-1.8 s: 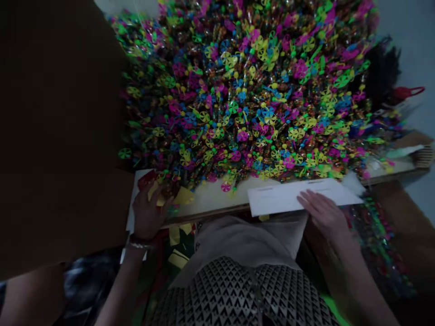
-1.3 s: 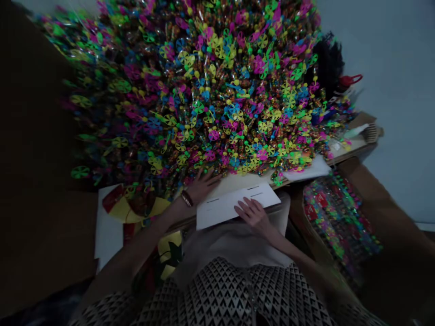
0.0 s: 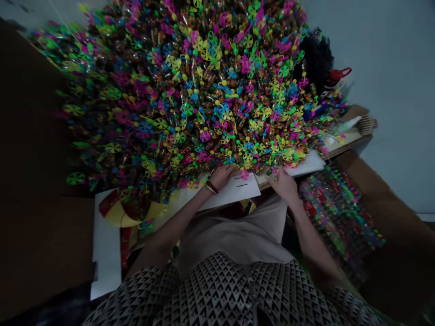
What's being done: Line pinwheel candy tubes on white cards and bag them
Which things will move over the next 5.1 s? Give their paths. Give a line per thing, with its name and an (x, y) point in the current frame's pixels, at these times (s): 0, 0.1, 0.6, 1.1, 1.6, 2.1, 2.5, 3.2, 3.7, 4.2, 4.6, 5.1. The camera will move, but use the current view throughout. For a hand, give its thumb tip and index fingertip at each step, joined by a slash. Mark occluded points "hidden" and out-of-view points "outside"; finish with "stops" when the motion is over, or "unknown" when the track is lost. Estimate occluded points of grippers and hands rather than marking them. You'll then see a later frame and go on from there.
black plastic clip strip: hidden hidden hidden hidden hidden hidden hidden hidden (381, 21) (293, 116) (282, 174) (232, 188)
left hand: (233, 173)/(236, 170) (230, 182)/(233, 175) (232, 198)/(232, 185) (239, 180)/(246, 176) (220, 210)/(222, 201) (201, 199)/(205, 193) (224, 207)/(229, 194) unknown
right hand: (273, 175)/(276, 168) (268, 177)/(271, 168) (274, 174)/(272, 169) (305, 164)/(310, 163) (270, 174)/(270, 174) (259, 166)/(257, 164) (322, 98)/(319, 99) unknown

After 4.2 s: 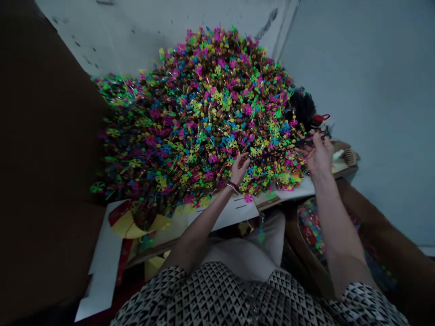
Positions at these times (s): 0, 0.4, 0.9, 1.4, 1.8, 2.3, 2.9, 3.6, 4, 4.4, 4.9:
black plastic clip strip: (285, 148) (280, 194) (235, 204) (222, 207) (221, 210) (223, 209) (221, 215) stops
pink pinwheel candy tube: hidden hidden hidden hidden hidden hidden (280, 188) (250, 203) (249, 206) stops
left hand: (251, 158)/(250, 154) (257, 220)/(260, 212) (226, 215)/(222, 215) (216, 214)/(210, 211) (220, 213)/(216, 211) (218, 215)/(215, 213) (231, 217)/(225, 211) (229, 213)/(231, 213) stops
right hand: (315, 136)/(312, 136) (304, 178)/(304, 182) (275, 193)/(270, 193) (274, 165)/(276, 162) (309, 164)/(307, 165) (303, 180)/(306, 178) (277, 191)/(284, 192) (251, 210)/(251, 200) (247, 213)/(246, 202) (256, 206)/(254, 197) (270, 186)/(265, 183)

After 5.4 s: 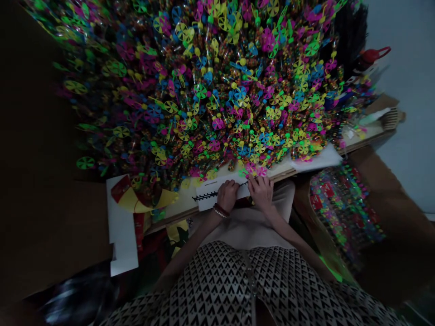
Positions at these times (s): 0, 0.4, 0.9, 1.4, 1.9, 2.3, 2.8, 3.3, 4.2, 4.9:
black plastic clip strip: (226, 191) (224, 191) (220, 193) (219, 192) (219, 194) (218, 193) (217, 194) (227, 187) (229, 190) (230, 186)
pink pinwheel candy tube: (259, 179) (257, 180) (254, 183) (253, 182) (252, 186) (253, 180) (255, 180) (259, 179) hidden hidden
pink pinwheel candy tube: (254, 178) (252, 181) (249, 184) (248, 184) (248, 187) (250, 185) (252, 182) (255, 180) hidden hidden
green pinwheel candy tube: hidden hidden hidden hidden (226, 161) (237, 179) (238, 181) (247, 180) hidden hidden
left hand: (238, 187)/(238, 189) (237, 187)/(238, 189) (231, 188)/(231, 190) (231, 188)/(231, 190) (230, 189)/(231, 190) (230, 189)/(231, 189) (228, 189)/(227, 186) (232, 186)/(231, 187) (229, 187)/(228, 186) (227, 189)/(227, 190)
right hand: (249, 182)/(247, 174) (264, 169)/(263, 167) (263, 164)/(264, 166) (304, 224)/(310, 235) (226, 152)/(230, 135) (238, 188)/(234, 182) (240, 195)/(236, 186) (272, 153)/(269, 152) (239, 185)/(236, 175) (243, 188)/(237, 185)

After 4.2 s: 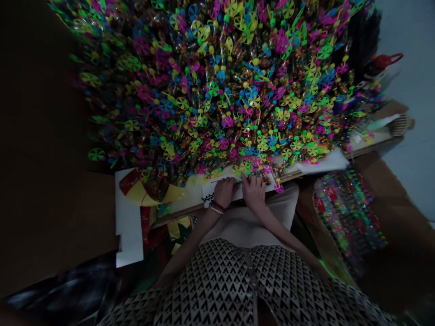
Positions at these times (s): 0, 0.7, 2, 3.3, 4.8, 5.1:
left hand: (235, 186)/(234, 185) (234, 187)/(233, 188) (231, 187)/(232, 188) (230, 192)/(237, 182) (221, 190)/(222, 190) (222, 189)/(224, 188)
right hand: (246, 184)/(243, 173) (251, 187)/(244, 183) (238, 165)/(240, 167) (226, 174)/(228, 177) (263, 135)/(258, 132) (230, 179)/(229, 168)

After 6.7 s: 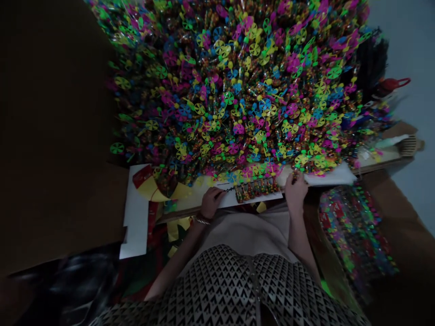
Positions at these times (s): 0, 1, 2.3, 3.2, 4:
left hand: (225, 192)/(225, 193) (223, 193)/(224, 191) (219, 194)/(221, 194) (215, 195)/(217, 195) (212, 197)/(214, 191)
right hand: (288, 175)/(292, 170) (242, 160)/(240, 159) (215, 187)/(220, 184) (196, 112)/(199, 115) (208, 182)/(209, 185)

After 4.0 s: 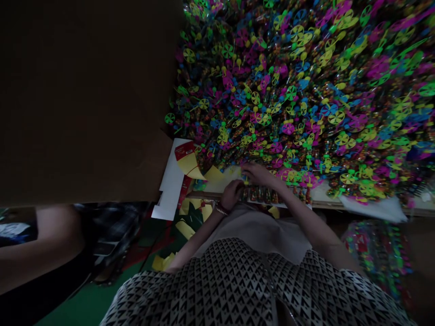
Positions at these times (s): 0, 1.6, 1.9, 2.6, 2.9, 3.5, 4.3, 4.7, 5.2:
black plastic clip strip: (272, 188) (409, 220) (284, 197) (278, 179) (278, 186) (272, 186) (277, 186) (276, 187) (270, 186)
pink pinwheel candy tube: hidden hidden hidden (256, 182) (252, 190) (253, 188) (255, 187) (255, 186) (250, 185)
green pinwheel candy tube: hidden hidden hidden hidden hidden (267, 122) (316, 211) (317, 203) (306, 188)
left hand: (241, 188)/(245, 183) (274, 202)/(271, 180) (245, 184)/(243, 174) (251, 178)/(255, 178) (249, 182)/(252, 185) (262, 181)/(265, 181) (311, 224)/(314, 218) (314, 218)/(316, 203) (298, 187)/(296, 189)
right hand: (243, 173)/(242, 176) outside (280, 195)/(274, 194) (315, 186)/(310, 182) (312, 192)/(307, 190) (267, 122)/(270, 123) (319, 197)/(316, 200) (316, 210)/(314, 205) (310, 193)/(312, 182)

